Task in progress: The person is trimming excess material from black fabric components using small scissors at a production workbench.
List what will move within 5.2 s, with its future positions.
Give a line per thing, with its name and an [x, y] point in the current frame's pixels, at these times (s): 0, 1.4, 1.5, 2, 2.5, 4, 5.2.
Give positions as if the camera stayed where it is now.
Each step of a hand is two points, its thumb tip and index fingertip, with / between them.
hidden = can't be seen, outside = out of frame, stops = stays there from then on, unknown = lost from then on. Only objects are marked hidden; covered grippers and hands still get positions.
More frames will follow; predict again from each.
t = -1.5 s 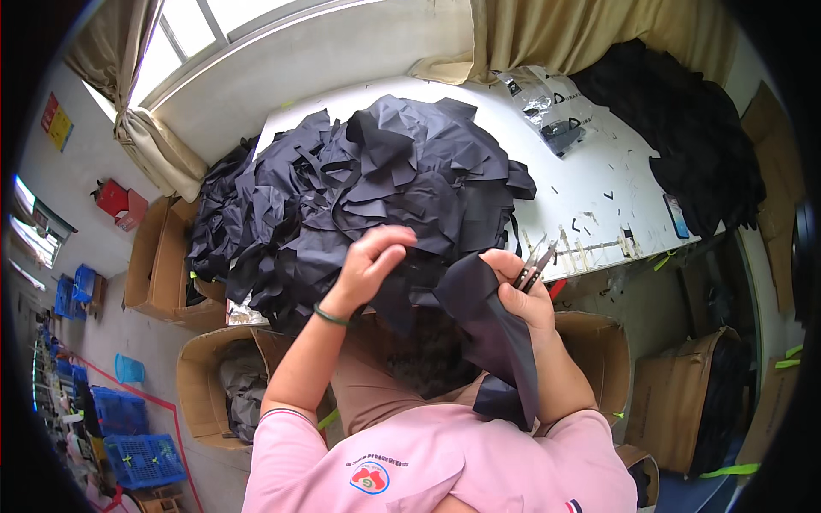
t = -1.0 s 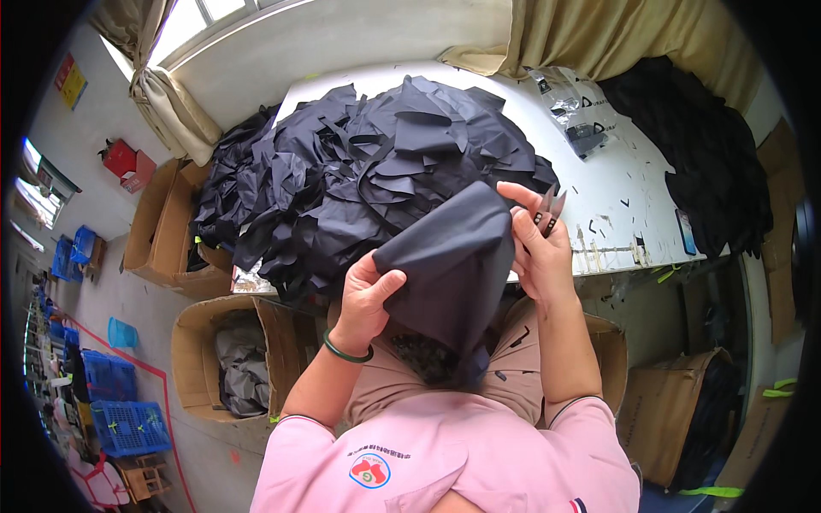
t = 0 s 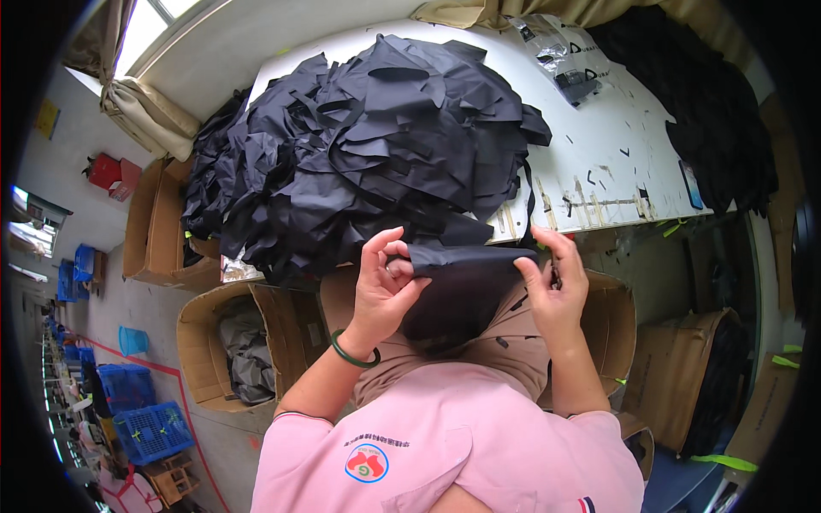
small thread snips: [554, 272] [480, 280] [479, 282] [492, 269] [465, 295] [468, 301] [471, 314]
black fabric piece: [459, 289] [464, 321] [466, 323] [468, 324] [436, 300] [449, 315] [453, 316]
left hand: [426, 286]/[400, 231] [447, 309]/[452, 291] [450, 314]/[456, 295] [450, 307]/[455, 296] [429, 290]/[424, 289] [435, 314]/[436, 309] [442, 329]/[445, 324]
right hand: [523, 261]/[542, 232] [462, 291]/[474, 289] [464, 289]/[476, 288] [461, 295]/[463, 274] [458, 304]/[464, 306] [460, 320]/[478, 319] [466, 332]/[487, 322]

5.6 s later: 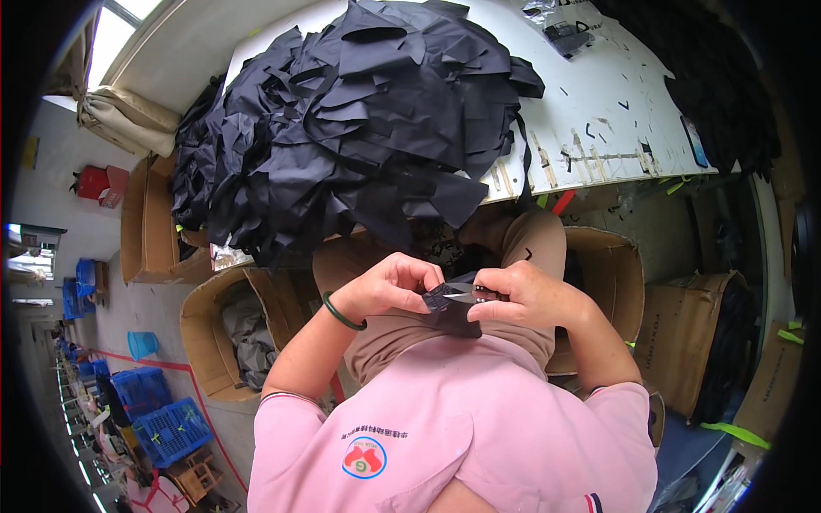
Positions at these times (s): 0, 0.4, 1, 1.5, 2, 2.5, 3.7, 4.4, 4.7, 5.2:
small thread snips: [473, 295] [469, 311] [467, 305] [472, 277] [472, 282] [572, 265] [540, 169] [513, 255] [507, 288] [431, 195]
black fabric piece: [453, 312] [448, 333] [450, 335] [446, 291] [446, 292] [486, 278] hidden hidden hidden hidden
black fabric piece: hidden hidden hidden hidden hidden [393, 195] [386, 152] [421, 236] [414, 239] [371, 274]
left hand: [427, 306]/[436, 299] [425, 323]/[438, 320] [431, 326]/[441, 324] [447, 278]/[450, 274] [447, 284]/[451, 279] [472, 245]/[475, 220] [298, 170]/[329, 127] [324, 190]/[340, 177] [326, 186]/[340, 184] [405, 339]/[355, 241]
right hand: [474, 316]/[488, 302] [467, 335]/[484, 313] [470, 329]/[485, 307] [460, 298]/[485, 282] [469, 300]/[489, 287] [554, 266]/[562, 266] [529, 161]/[508, 147] [468, 283]/[467, 268] [482, 278]/[459, 260] [367, 224]/[345, 251]

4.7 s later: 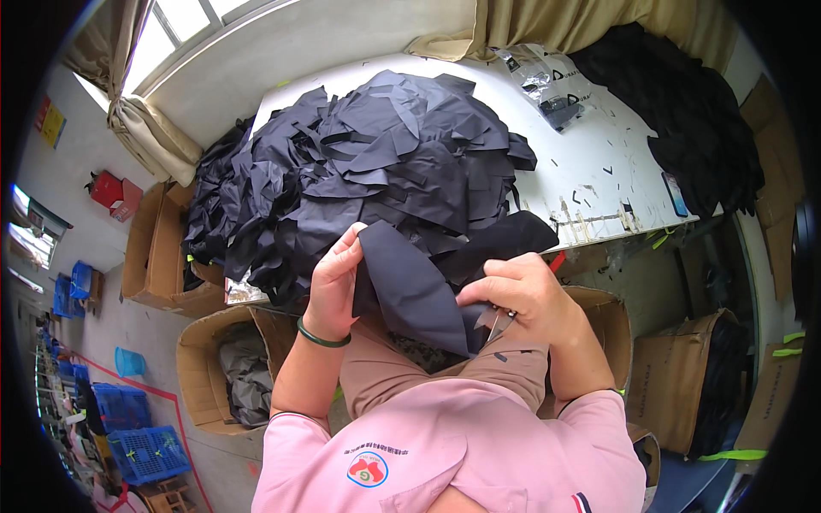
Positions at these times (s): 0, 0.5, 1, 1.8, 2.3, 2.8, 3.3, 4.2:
small thread snips: [502, 322] [451, 248] [397, 225] [517, 269] [550, 276] [482, 299] [485, 298] [471, 280]
black fabric piece: [430, 285] [397, 307] [389, 266] [452, 286] [462, 263] [446, 297] [452, 323] [459, 335]
left hand: [360, 238]/[372, 237] [421, 362]/[384, 283] [389, 259]/[378, 235] [416, 286]/[435, 285] [427, 295]/[402, 245] [437, 303]/[438, 283] [440, 296]/[446, 286] [445, 322]/[444, 317]
right hand: [482, 316]/[465, 300] [405, 265]/[385, 285] [364, 230]/[364, 203] [493, 277]/[494, 256] [533, 272]/[533, 244] [457, 296]/[464, 285] [457, 302]/[464, 296] [448, 300]/[448, 290]

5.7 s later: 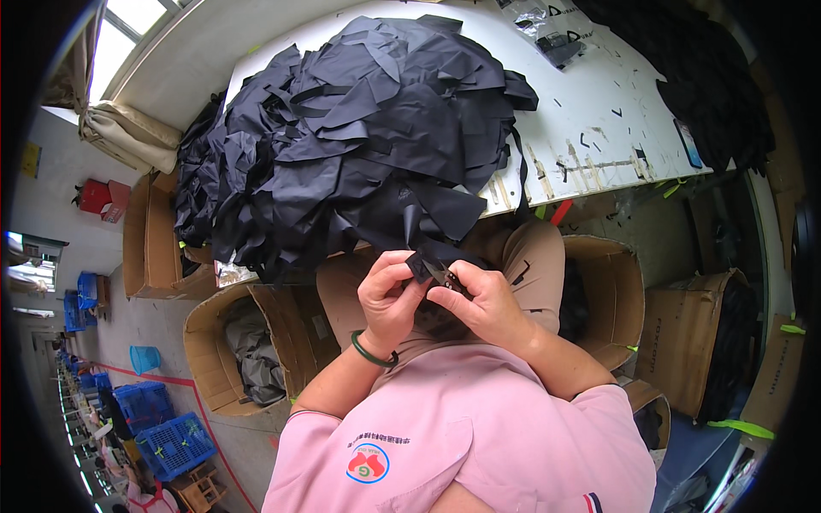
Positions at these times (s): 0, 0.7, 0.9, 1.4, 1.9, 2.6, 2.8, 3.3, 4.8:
small thread snips: [449, 278] [464, 283] [467, 290] [472, 295] [474, 313] [469, 321] [464, 324] [478, 297] [572, 266]
black fabric piece: [430, 273] [446, 297] [451, 304] [448, 309] [448, 336] [452, 345] [453, 348] [450, 314] [497, 290]
left hand: [427, 278]/[424, 271] [431, 297]/[435, 288] [434, 305]/[439, 298] [435, 313]/[441, 308] [424, 329]/[433, 328] [430, 338]/[439, 338] [433, 341]/[440, 341] [443, 301]/[450, 295] [457, 258]/[460, 237]
right hand: [432, 294]/[453, 292] [455, 305]/[474, 301] [460, 312]/[480, 297] [463, 314]/[486, 305] [474, 339]/[491, 318] [465, 344]/[484, 323] [463, 347]/[482, 327] [469, 325]/[491, 307] [554, 270]/[562, 269]

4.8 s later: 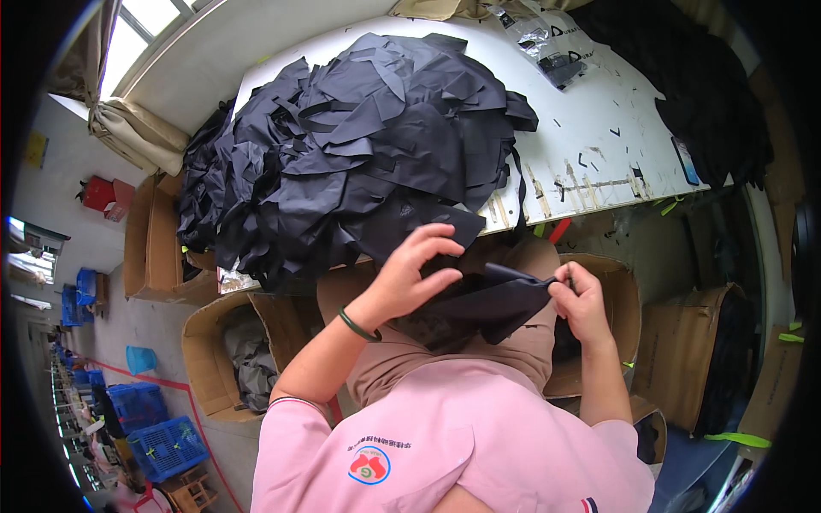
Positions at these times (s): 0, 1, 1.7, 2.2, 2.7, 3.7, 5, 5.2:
small thread snips: [568, 282] hidden [508, 249] [500, 259] [480, 304] [478, 254] [487, 275] [486, 276]
black fabric piece: [391, 224] [417, 105] [440, 235] [401, 242] [402, 287] [425, 274] [437, 287] [435, 294]
left hand: [456, 273]/[460, 253] [361, 113]/[358, 125] [392, 232]/[406, 223] [388, 248]/[385, 242] [338, 235]/[364, 219] [408, 291]/[398, 235] [422, 280]/[418, 270] [412, 281]/[419, 282]
right hand: [551, 286]/[558, 286] [598, 270]/[592, 272] [478, 258]/[498, 216] [468, 268]/[484, 220] [473, 298]/[469, 276] [467, 265]/[465, 237] [452, 282]/[458, 266] [451, 289]/[458, 274]

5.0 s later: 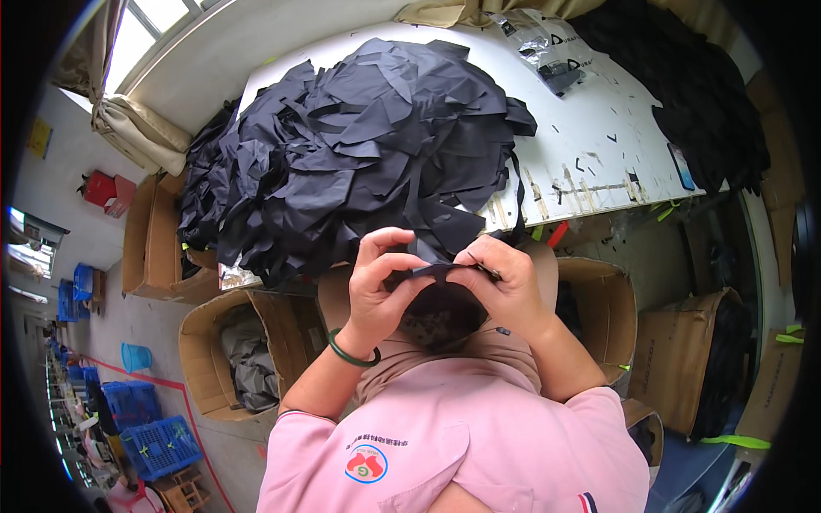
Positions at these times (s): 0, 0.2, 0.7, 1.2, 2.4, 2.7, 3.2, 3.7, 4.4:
small thread snips: [488, 271] [487, 271] [479, 265] [473, 254] [452, 289] [453, 290] [469, 299] [468, 305] [472, 329]
black fabric piece: [440, 282] [438, 288] [460, 308] [462, 317] [433, 284] [435, 285] [449, 316] [450, 321] [444, 348]
left hand: [425, 276]/[422, 265] [416, 276]/[423, 277] [436, 295]/[442, 278] [440, 297]/[440, 291] [431, 292]/[429, 283] [434, 297]/[434, 289] [432, 309]/[438, 302] [435, 321]/[442, 314] [425, 340]/[432, 338]
right hand: [454, 277]/[460, 262] [453, 284]/[460, 270] [452, 279]/[463, 273] [448, 278]/[447, 261] [437, 306]/[452, 301] [439, 304]/[452, 304] [460, 319]/[477, 312] [461, 325]/[481, 315] [469, 352]/[481, 330]

